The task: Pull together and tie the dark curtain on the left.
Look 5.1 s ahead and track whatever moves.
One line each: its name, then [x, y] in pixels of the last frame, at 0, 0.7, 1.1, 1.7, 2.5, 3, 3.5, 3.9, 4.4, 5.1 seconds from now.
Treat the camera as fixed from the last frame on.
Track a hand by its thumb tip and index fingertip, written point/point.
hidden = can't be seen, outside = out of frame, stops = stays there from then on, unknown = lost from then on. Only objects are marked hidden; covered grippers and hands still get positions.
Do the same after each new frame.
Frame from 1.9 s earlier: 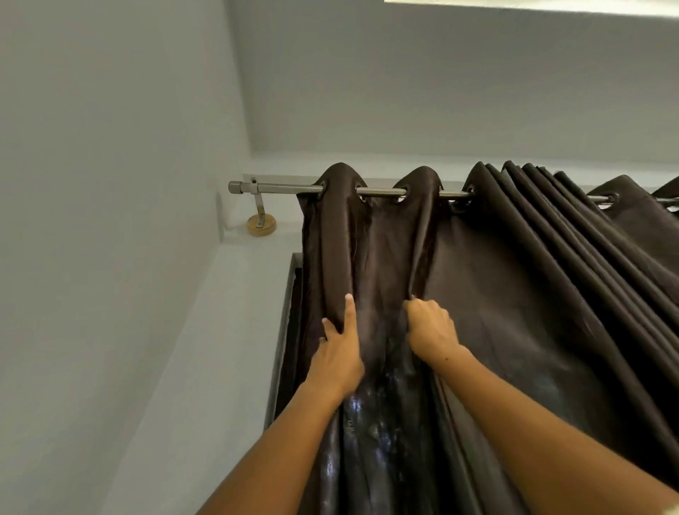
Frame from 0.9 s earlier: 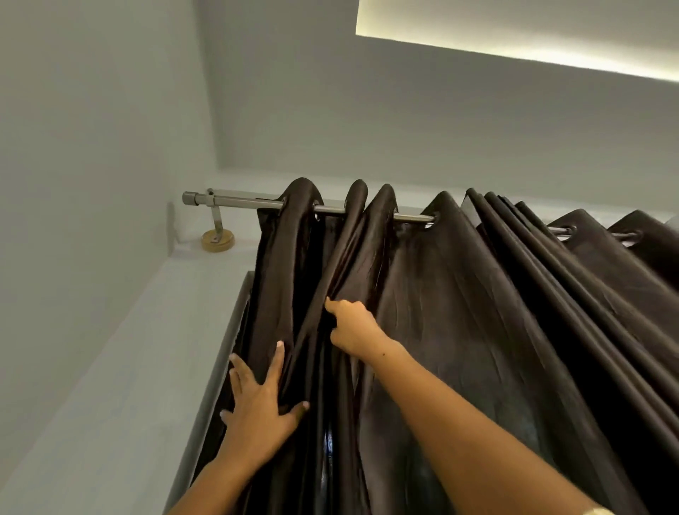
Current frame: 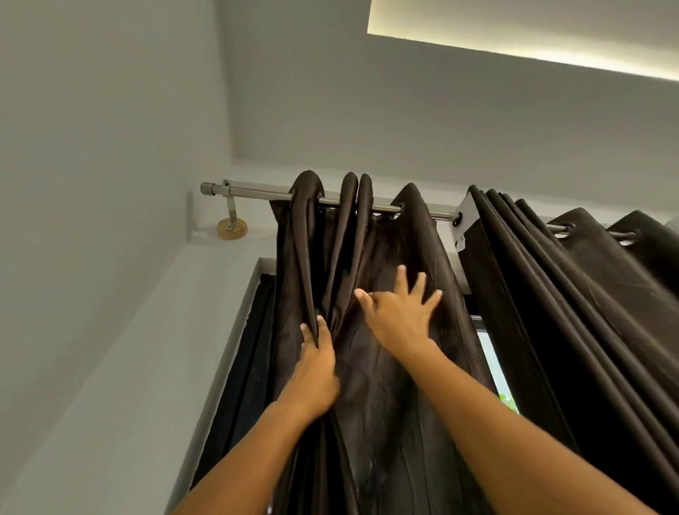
dark brown curtain panel: [371, 350] [307, 328] [348, 346] outside outside hidden hidden hidden hidden hidden
left hand: [329, 371]/[316, 309] [293, 367]/[296, 318] [353, 390]/[337, 317] outside unknown
right hand: [356, 295]/[368, 293] [304, 312]/[300, 269] [361, 387]/[362, 320] outside unknown

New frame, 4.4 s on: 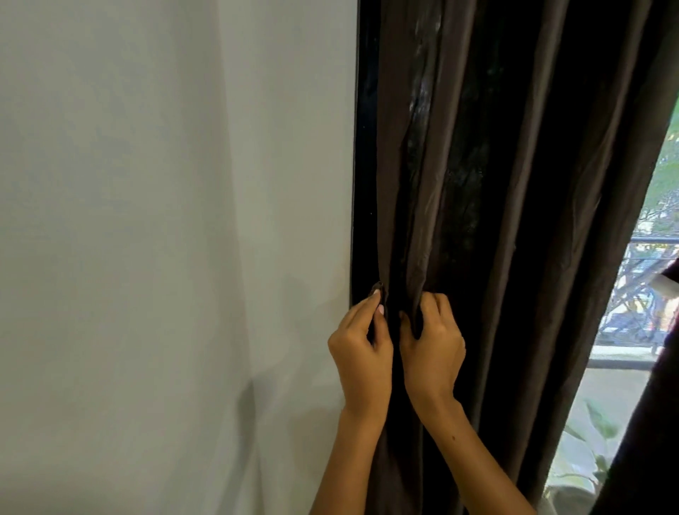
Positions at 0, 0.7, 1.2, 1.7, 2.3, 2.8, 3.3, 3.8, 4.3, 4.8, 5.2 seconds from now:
dark brown curtain panel: [493, 250] [481, 276] [486, 277] [489, 232] [489, 236] [519, 217] [493, 227] [489, 242] [503, 241] [519, 237] [499, 234]
left hand: [378, 308]/[377, 286] [373, 302]/[369, 288] [354, 297]/[351, 285] [353, 301]/[349, 283] [374, 290]/[371, 283] [391, 300]/[393, 295] [400, 300]/[394, 294] [388, 295]/[383, 289] [388, 291]/[380, 291] [395, 294]/[388, 297] [406, 300]/[400, 291]
right hand: [408, 311]/[410, 302] [413, 298]/[475, 273] [385, 290]/[427, 265] [392, 307]/[397, 287] [377, 334]/[374, 305] [418, 298]/[421, 281] [385, 336]/[385, 302] [416, 316]/[417, 292] [390, 320]/[390, 292] [417, 283]/[441, 260] [413, 327]/[408, 296]

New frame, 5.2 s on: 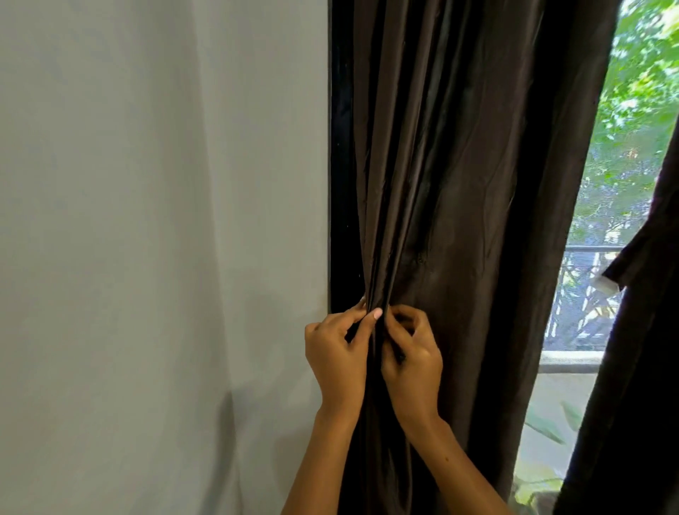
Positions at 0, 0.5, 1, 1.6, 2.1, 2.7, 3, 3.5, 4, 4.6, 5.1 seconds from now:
dark brown curtain panel: [462, 244] [461, 237] [470, 237] [465, 231] [468, 234] [461, 239] [426, 243] [439, 246] [416, 232] [408, 238] [410, 238]
left hand: [377, 308]/[372, 300] [379, 304]/[373, 305] [391, 307]/[388, 298] [370, 300]/[368, 312] [383, 313]/[378, 306] [372, 308]/[362, 304] [380, 310]/[365, 301] [380, 307]/[370, 303] [386, 311]/[379, 307] [405, 310]/[396, 300] [400, 311]/[390, 307]
right hand: [387, 336]/[381, 305] [405, 317]/[415, 285] [393, 336]/[395, 295] [416, 307]/[473, 274] [392, 332]/[388, 310] [414, 311]/[487, 284] [408, 332]/[406, 306] [380, 342]/[378, 309] [426, 322]/[415, 300] [393, 358]/[397, 303] [428, 322]/[424, 302]

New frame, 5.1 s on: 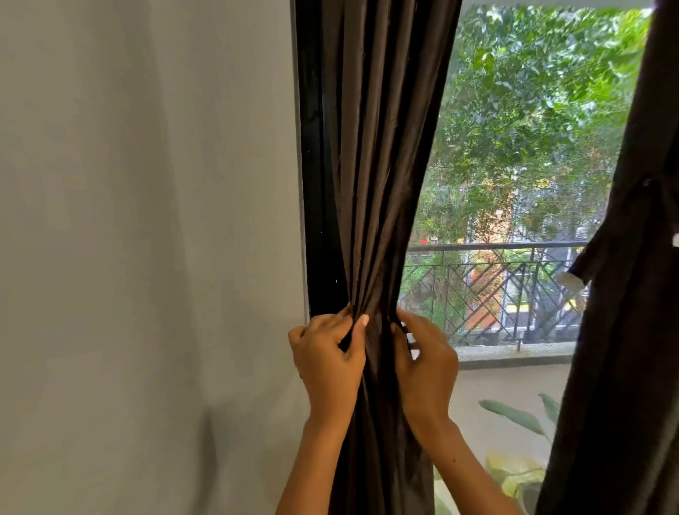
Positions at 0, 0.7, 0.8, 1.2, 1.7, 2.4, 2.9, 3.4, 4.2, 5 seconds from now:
dark brown curtain panel: [377, 244] [375, 242] [373, 240] [380, 240] [381, 244] [388, 252] [396, 264] [404, 258] [405, 252] [398, 249]
left hand: [368, 317]/[359, 313] [379, 311]/[377, 318] [372, 312]/[366, 328] [380, 316]/[357, 325] [393, 331]/[377, 305] [382, 309]/[375, 316] [394, 311]/[387, 315] [424, 313]/[421, 316] [416, 308]/[407, 296] [410, 309]/[397, 287]
right hand: [397, 326]/[393, 306] [373, 355]/[363, 320] [386, 344]/[371, 319] [404, 320]/[404, 305] [399, 321]/[389, 308] [403, 360]/[389, 309] [420, 313]/[415, 307] [428, 297]/[429, 298] [415, 326]/[421, 326] [425, 317]/[415, 296]

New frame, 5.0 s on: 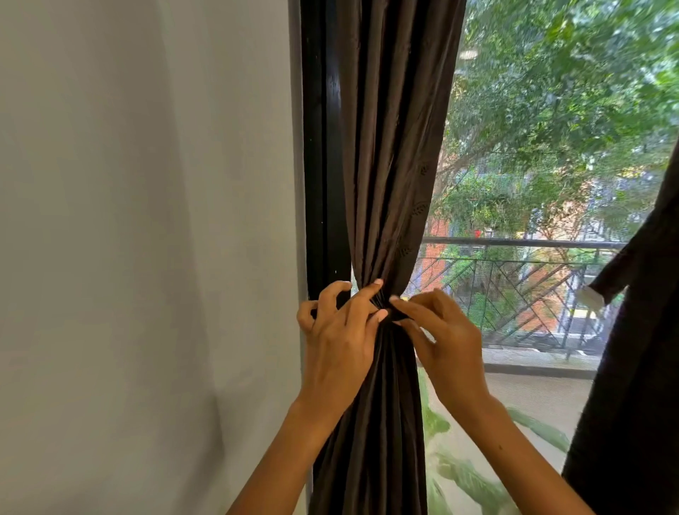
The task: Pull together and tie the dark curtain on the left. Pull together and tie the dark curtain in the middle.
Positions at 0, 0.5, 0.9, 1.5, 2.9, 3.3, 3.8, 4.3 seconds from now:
dark brown curtain panel: [385, 244] [387, 262] [380, 275] [402, 283] outside stops
dark brown curtain panel: [640, 356] [640, 356] [640, 356] [640, 356] outside outside outside outside
left hand: [381, 308]/[374, 284] [351, 306]/[335, 309] [347, 316]/[339, 318] [422, 325]/[431, 319] outside outside outside outside
right hand: [402, 317]/[394, 295] [411, 322]/[419, 325] [407, 323]/[398, 302] [488, 331]/[485, 334] outside outside outside outside

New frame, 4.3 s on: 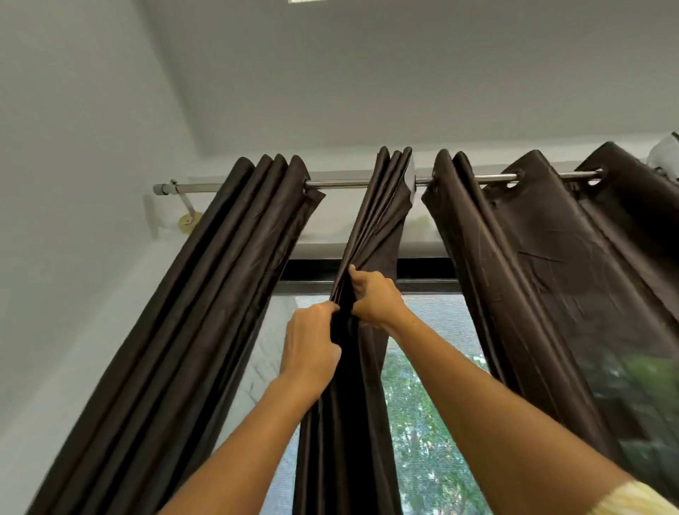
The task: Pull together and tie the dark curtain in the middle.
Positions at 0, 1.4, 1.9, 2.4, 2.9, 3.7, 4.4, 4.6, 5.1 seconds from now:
dark brown curtain panel: [355, 329] [405, 347] [367, 387] outside outside outside outside outside outside
left hand: [320, 336]/[342, 307] [422, 386]/[411, 321] outside/[372, 495] outside outside outside outside outside outside
right hand: [356, 309]/[347, 266] [413, 325]/[412, 274] [389, 511]/[380, 450] outside outside outside outside outside outside

